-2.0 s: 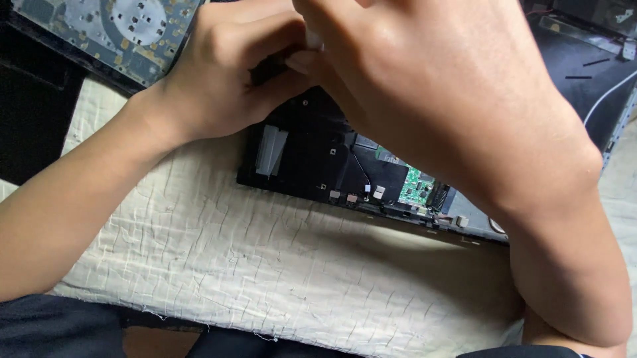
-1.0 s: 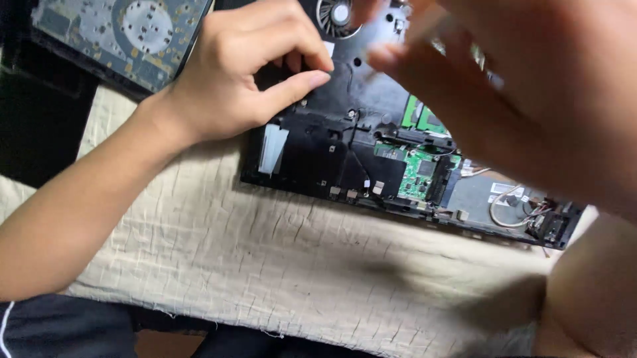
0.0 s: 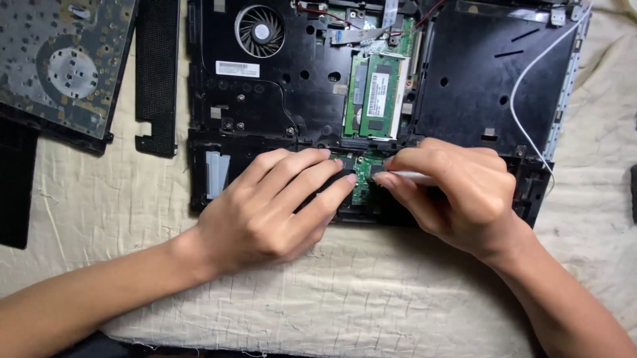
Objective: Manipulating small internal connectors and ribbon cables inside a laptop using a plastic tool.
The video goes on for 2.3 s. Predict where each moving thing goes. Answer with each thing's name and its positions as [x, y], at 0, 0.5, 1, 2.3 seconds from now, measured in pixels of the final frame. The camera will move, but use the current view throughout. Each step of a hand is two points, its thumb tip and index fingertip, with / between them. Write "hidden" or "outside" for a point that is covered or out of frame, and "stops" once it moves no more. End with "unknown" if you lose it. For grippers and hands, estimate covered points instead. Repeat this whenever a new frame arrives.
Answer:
small white plastic tool: [410, 177] [398, 171] [379, 169] [371, 163]
right hand: [382, 168]/[397, 163] [385, 164]/[394, 154] [388, 164]/[388, 159] [388, 162]/[381, 155]

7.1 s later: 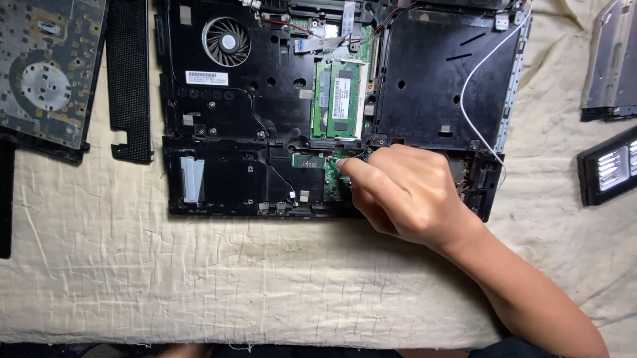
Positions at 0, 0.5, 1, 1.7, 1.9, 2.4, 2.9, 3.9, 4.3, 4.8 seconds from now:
small white plastic tool: [338, 162] hidden hidden hidden hidden hidden hidden hidden [336, 200] [348, 200]
right hand: [361, 169]/[345, 162] [358, 169]/[343, 161] [350, 162]/[344, 156] [313, 140]/[313, 139] [324, 143]/[303, 118] [331, 141]/[313, 123] [333, 161]/[321, 153] [340, 163]/[322, 155] [309, 189]/[300, 186] [309, 180]/[305, 171]

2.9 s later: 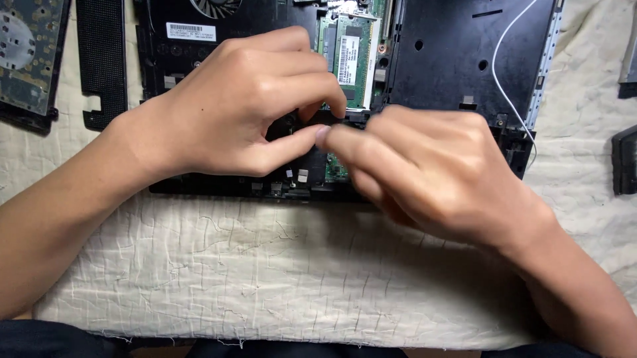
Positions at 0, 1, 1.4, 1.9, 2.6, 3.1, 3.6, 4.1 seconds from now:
small white plastic tool: hidden hidden [349, 193] [364, 194] [358, 198] [329, 221] [339, 208] [349, 193]
left hand: [316, 123]/[330, 112] [322, 116]/[331, 110] [316, 117]/[329, 112] [314, 119]/[328, 114] [274, 175]/[289, 172] [310, 189]/[315, 170] [319, 164]/[326, 161] [314, 158]/[315, 156]
right hand: [347, 148]/[333, 138] [355, 150]/[335, 140] [318, 180]/[308, 177] [318, 169]/[314, 159] [325, 182]/[283, 149] [306, 187]/[262, 184] [315, 172]/[296, 140] [318, 185]/[275, 142]

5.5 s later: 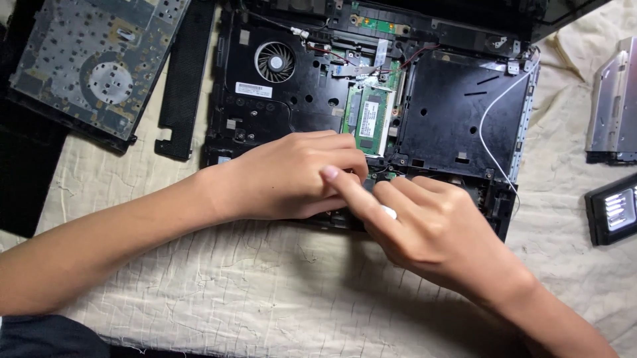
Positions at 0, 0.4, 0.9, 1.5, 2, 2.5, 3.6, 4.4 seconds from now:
small white plastic tool: [388, 212] [399, 203] hidden hidden [422, 208] [408, 216] hidden [411, 212]
left hand: [351, 196]/[343, 188] [352, 202]/[340, 199] [360, 207]/[355, 198] [358, 205]/[349, 176] [362, 202]/[354, 191] [361, 197]/[348, 190] [364, 196]/[345, 190] [357, 198]/[344, 190]
right hand: [370, 203]/[337, 161] [385, 193]/[377, 137] [381, 189]/[368, 142] [391, 203]/[367, 156] [391, 200]/[365, 152] [381, 204]/[364, 156] [381, 195]/[364, 148] [372, 190]/[364, 149]

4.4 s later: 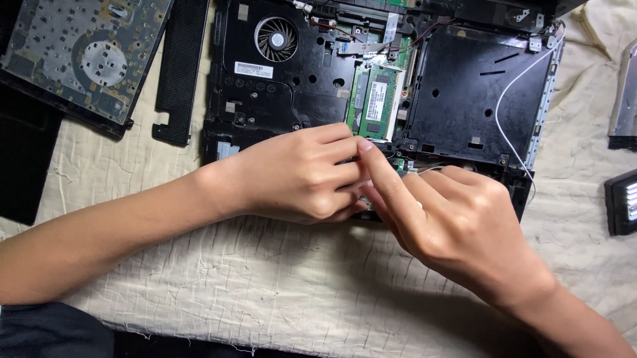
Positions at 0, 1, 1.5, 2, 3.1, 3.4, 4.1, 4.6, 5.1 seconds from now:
small white plastic tool: [418, 205] [395, 196] [384, 191] [385, 191] hidden hidden hidden hidden hidden
left hand: [360, 188]/[346, 180] [359, 182]/[339, 179] [358, 186]/[351, 177] [360, 192]/[336, 194] [361, 183]/[343, 187] [367, 184]/[336, 192] [363, 182]/[326, 195] stops
right hand: [377, 180]/[369, 137] [385, 204]/[358, 156] [378, 207]/[350, 166] [379, 202]/[351, 165] [377, 195]/[363, 160] [381, 194]/[355, 151] [381, 199]/[353, 157] [384, 197]/[354, 156] [378, 199]/[355, 156]

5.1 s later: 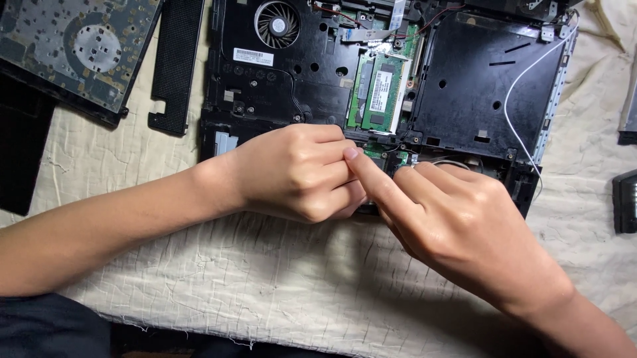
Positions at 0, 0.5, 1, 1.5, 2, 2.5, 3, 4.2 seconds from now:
small white plastic tool: hidden hidden hidden [370, 163] [394, 167] [398, 158] hidden [369, 161]
left hand: [359, 170]/[329, 182] [361, 170]/[331, 180] [362, 172]/[338, 181] [364, 173]/[341, 179] [367, 176]/[341, 180] [369, 177]/[345, 179] [369, 182]/[334, 183] [364, 174]/[344, 179]
right hand: [382, 192]/[359, 146] [384, 191]/[361, 148] [384, 184]/[366, 149] [378, 158]/[366, 142] [383, 158]/[372, 138] [385, 150]/[377, 131] [376, 168]/[365, 148] [376, 153]/[366, 136]

